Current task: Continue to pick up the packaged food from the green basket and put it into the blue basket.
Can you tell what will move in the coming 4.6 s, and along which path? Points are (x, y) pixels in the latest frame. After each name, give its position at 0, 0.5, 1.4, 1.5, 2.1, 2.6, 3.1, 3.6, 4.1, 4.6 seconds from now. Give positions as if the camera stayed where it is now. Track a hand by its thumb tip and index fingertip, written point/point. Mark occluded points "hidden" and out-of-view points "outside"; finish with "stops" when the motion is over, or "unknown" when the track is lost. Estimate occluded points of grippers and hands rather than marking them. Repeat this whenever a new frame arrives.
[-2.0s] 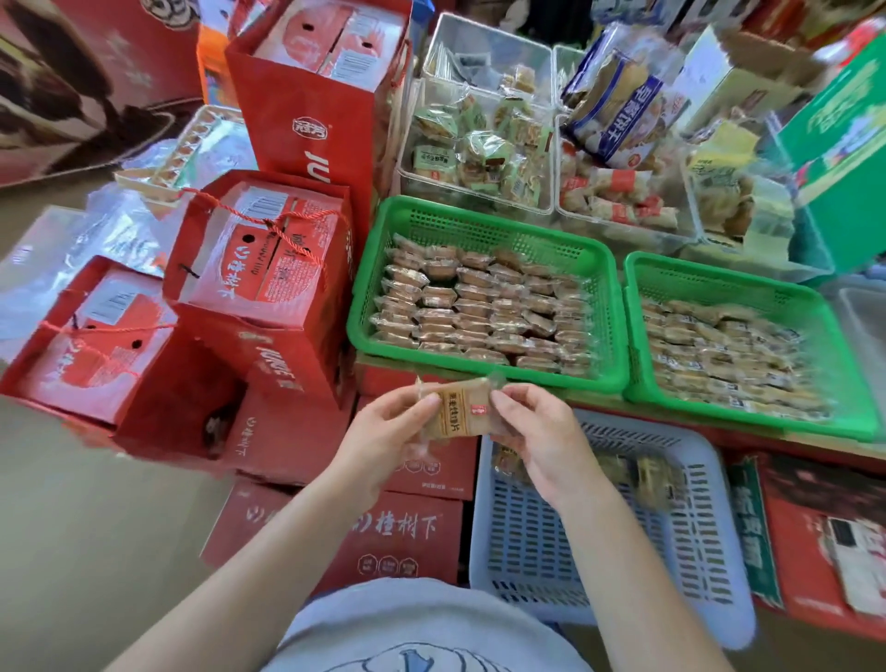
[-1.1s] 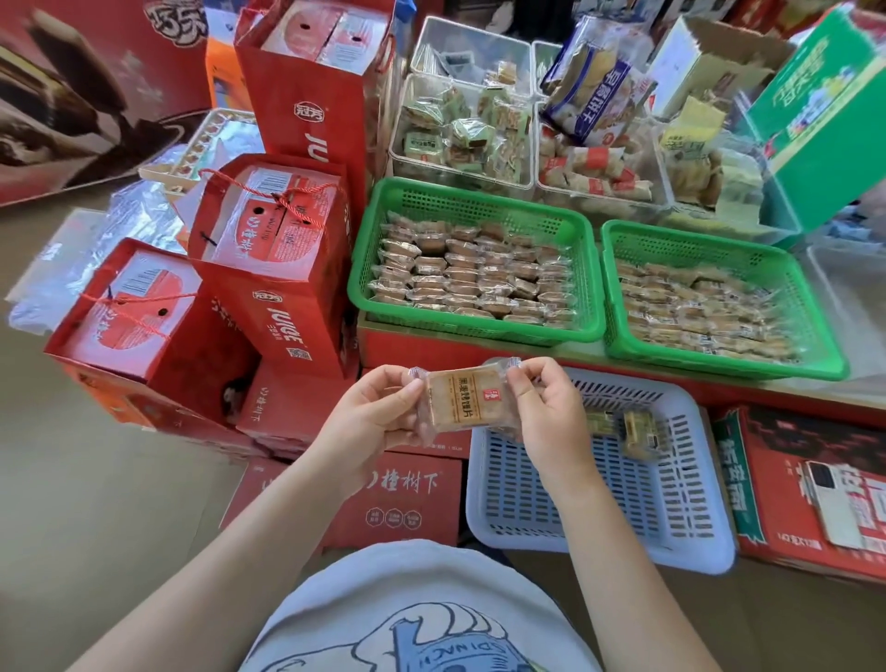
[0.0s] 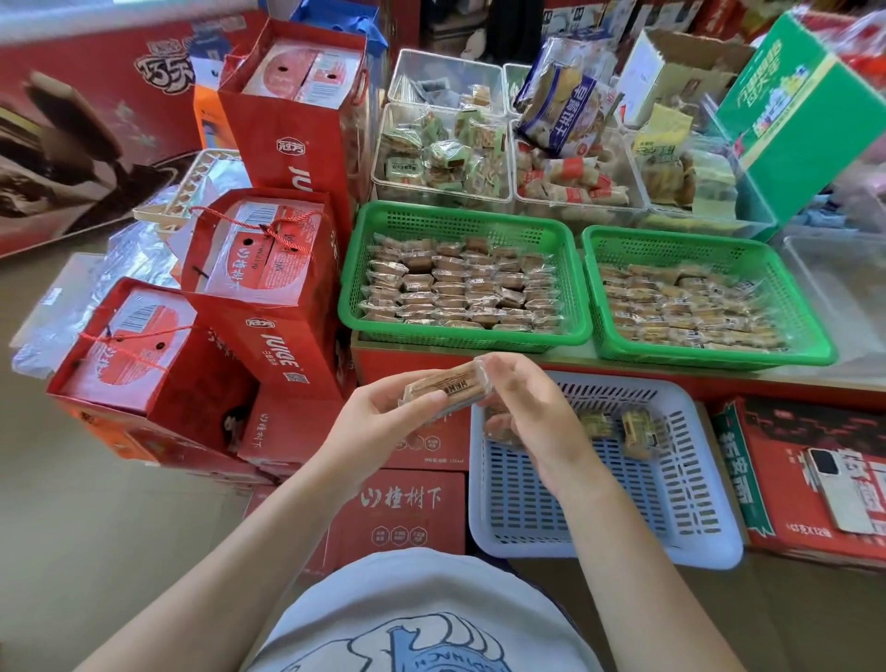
wrapped brown cracker packet: (447, 388) (457, 389) (437, 324) (439, 319) (424, 256) hidden hidden hidden (418, 277) (418, 277)
wrapped brown cracker packet: (418, 263) (418, 263) (418, 263) (418, 263) hidden hidden (414, 254) (432, 236) (446, 308) (450, 329)
left hand: (444, 393)/(451, 372) (435, 372)/(446, 363) (426, 331)/(411, 302) (425, 318)/(416, 290) (411, 287)/(393, 257) (417, 288)/(407, 260) (421, 287)/(413, 263) (418, 283)/(410, 263) (416, 288)/(425, 298) (411, 328)/(414, 330)
right hand: (486, 353)/(471, 364) (476, 372)/(469, 366) (454, 304)/(467, 304) (450, 305)/(456, 308) (437, 259)/(433, 238) (421, 255)/(423, 257) (437, 258)/(429, 255) (455, 236)/(456, 233) (473, 282)/(452, 301) (478, 298)/(476, 317)

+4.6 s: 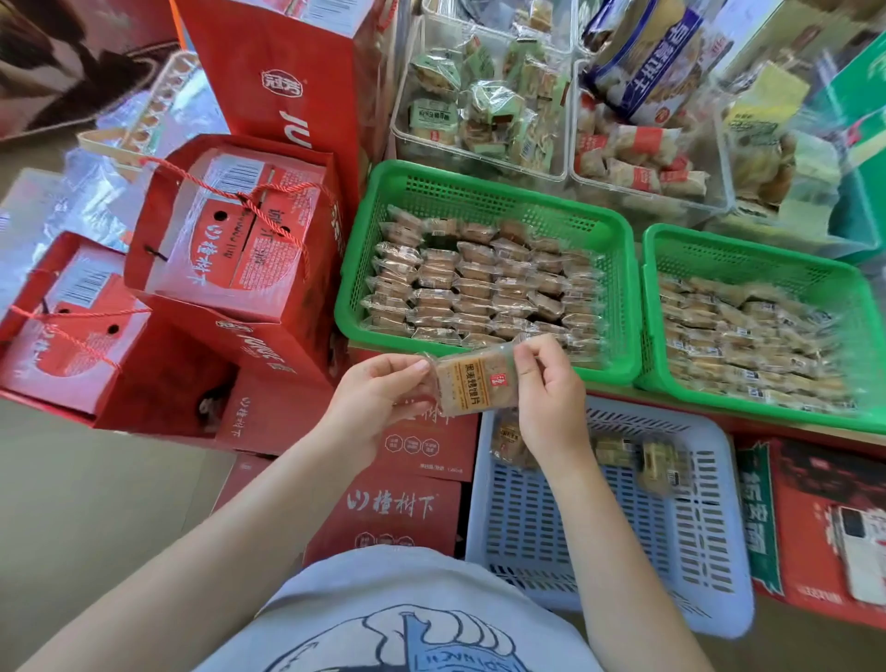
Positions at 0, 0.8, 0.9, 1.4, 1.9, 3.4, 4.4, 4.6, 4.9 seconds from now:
wrapped brown cracker packet: (478, 381) (475, 384) (462, 379) (469, 373) (457, 375) (448, 219) (437, 235) stops
left hand: (426, 368)/(429, 369) (425, 363)/(433, 382) (427, 347)/(460, 390) (465, 367)/(465, 348) (446, 360)/(447, 353) (431, 268)/(412, 225) (428, 273)/(418, 223) (433, 269)/(434, 235) (437, 271)/(436, 238)
right hand: (520, 345)/(513, 370) (512, 342)/(500, 362) (501, 340)/(488, 355) (503, 332)/(475, 344) (474, 365)/(479, 331) (459, 213)/(480, 226) (427, 241)/(442, 236) (457, 231)/(456, 228) (454, 225)/(463, 225)

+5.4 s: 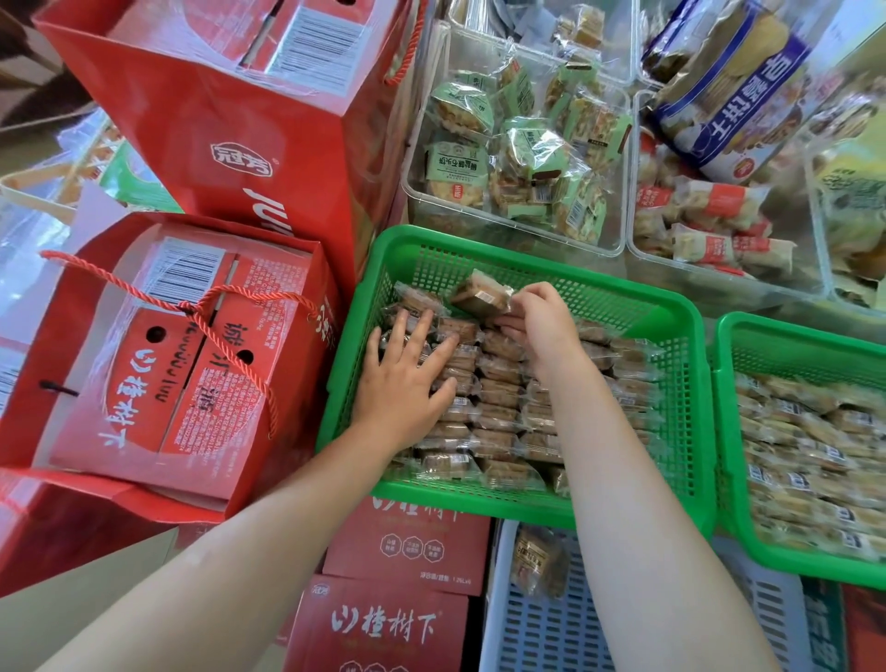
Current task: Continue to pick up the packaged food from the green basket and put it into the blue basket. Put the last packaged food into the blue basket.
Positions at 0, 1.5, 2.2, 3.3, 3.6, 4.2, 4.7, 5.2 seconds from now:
wrapped brown cracker packet: (483, 296) outside outside hidden hidden hidden outside outside
wrapped brown cracker packet: hidden hidden hidden (440, 441) (440, 441) (429, 445) (417, 519) (427, 618)
left hand: (454, 375)/(452, 326) outside (591, 643)/(581, 589) (354, 585)/(373, 483) (352, 563)/(363, 477) (364, 564)/(367, 478) (347, 566)/(365, 528) (342, 642)/(349, 643)
right hand: (509, 300)/(509, 301) outside outside/(624, 654) (488, 490)/(478, 496) (414, 458)/(421, 450) (403, 457)/(398, 461) (475, 549)/(460, 551) (493, 634)/(452, 661)

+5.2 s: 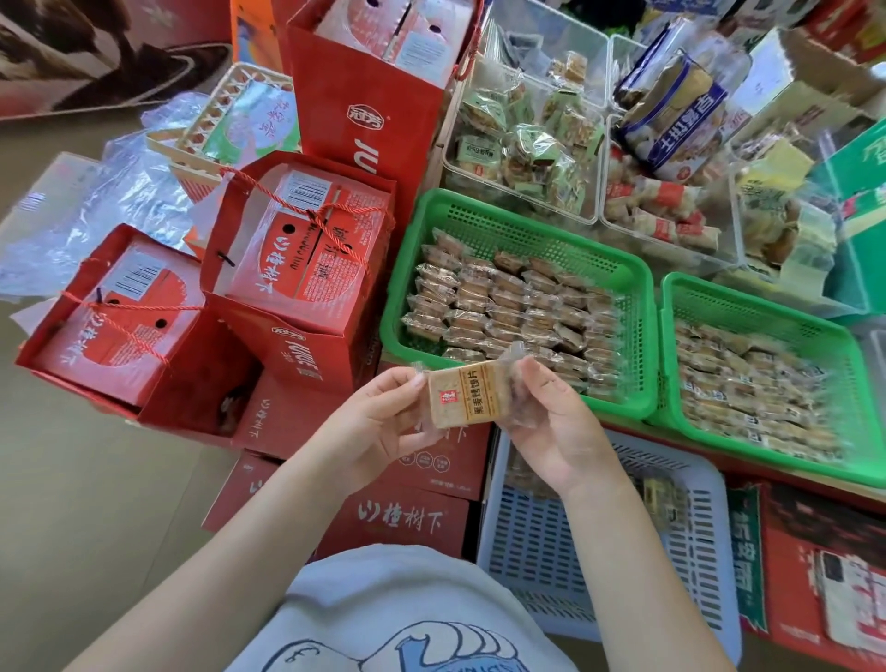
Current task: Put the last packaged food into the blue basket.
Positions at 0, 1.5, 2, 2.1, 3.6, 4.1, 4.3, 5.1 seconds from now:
wrapped brown cracker packet: (471, 394) (456, 376) (437, 373) (438, 363) (466, 357) stops
wrapped brown cracker packet: (422, 327) (422, 327) (422, 327) (422, 327) (430, 312) (459, 333) (471, 357) (495, 414)
left hand: (430, 379)/(431, 385) (443, 357)/(443, 346) (417, 362)/(407, 344) (402, 350)/(401, 341) (433, 368)/(424, 334) (439, 334)/(434, 315) (451, 357)/(443, 343) (450, 402)/(453, 410)
right hand: (519, 359)/(498, 369) (478, 361)/(473, 358) (457, 393)/(458, 343) (461, 378)/(466, 340) (446, 313)/(447, 315) (505, 327)/(490, 335) (510, 342)/(504, 357) (543, 406)/(531, 417)

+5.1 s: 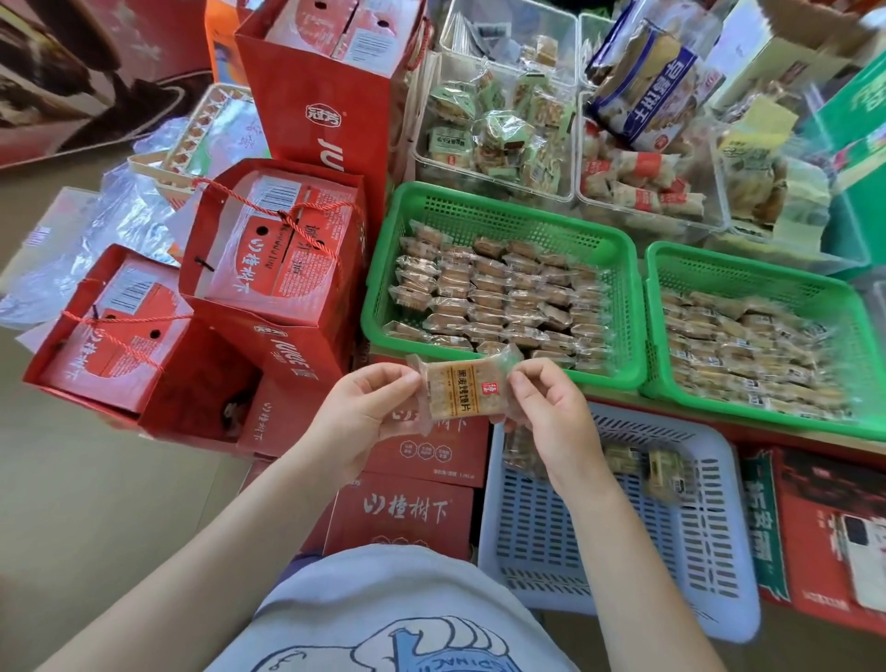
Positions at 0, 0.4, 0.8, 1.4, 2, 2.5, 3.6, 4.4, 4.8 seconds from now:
wrapped brown cracker packet: (467, 388) (458, 390) (460, 388) (463, 385) (444, 368) (441, 348) hidden hidden hidden
left hand: (419, 378)/(424, 386) (412, 370)/(417, 376) (438, 379)/(435, 365) (433, 381)/(427, 364) (423, 376)/(427, 359) (417, 351)/(421, 339) (431, 339)/(410, 311) stops
right hand: (513, 376)/(501, 387) (505, 385)/(499, 382) (503, 383)/(500, 378) (487, 376)/(491, 367) (483, 373)/(486, 339) (459, 365)/(459, 331) (426, 290)/(434, 294) (430, 300)/(424, 299) (425, 280)/(424, 279)

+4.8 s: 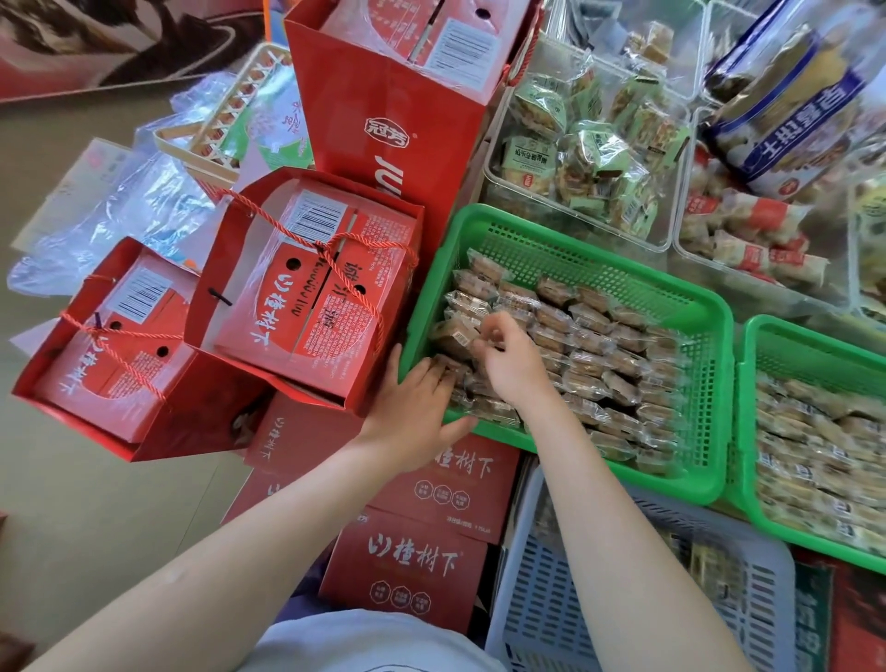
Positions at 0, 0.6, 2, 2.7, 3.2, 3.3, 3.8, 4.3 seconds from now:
wrapped brown cracker packet: (458, 337) (514, 477) (516, 557) (525, 578) (528, 548) (531, 544) (494, 505) (480, 336)
left hand: (477, 410)/(452, 362) (476, 470)/(475, 442) (459, 538)/(473, 552) (509, 636)/(526, 557) (507, 583)/(507, 519) (510, 579)/(515, 529) (485, 533)/(480, 476) (445, 421)/(434, 362)
right hand: (478, 339)/(477, 338) (567, 454)/(517, 457) (593, 531)/(562, 551) (565, 556)/(518, 553) (569, 550)/(572, 496) (589, 535)/(554, 511) (555, 476)/(508, 487) (481, 355)/(501, 334)

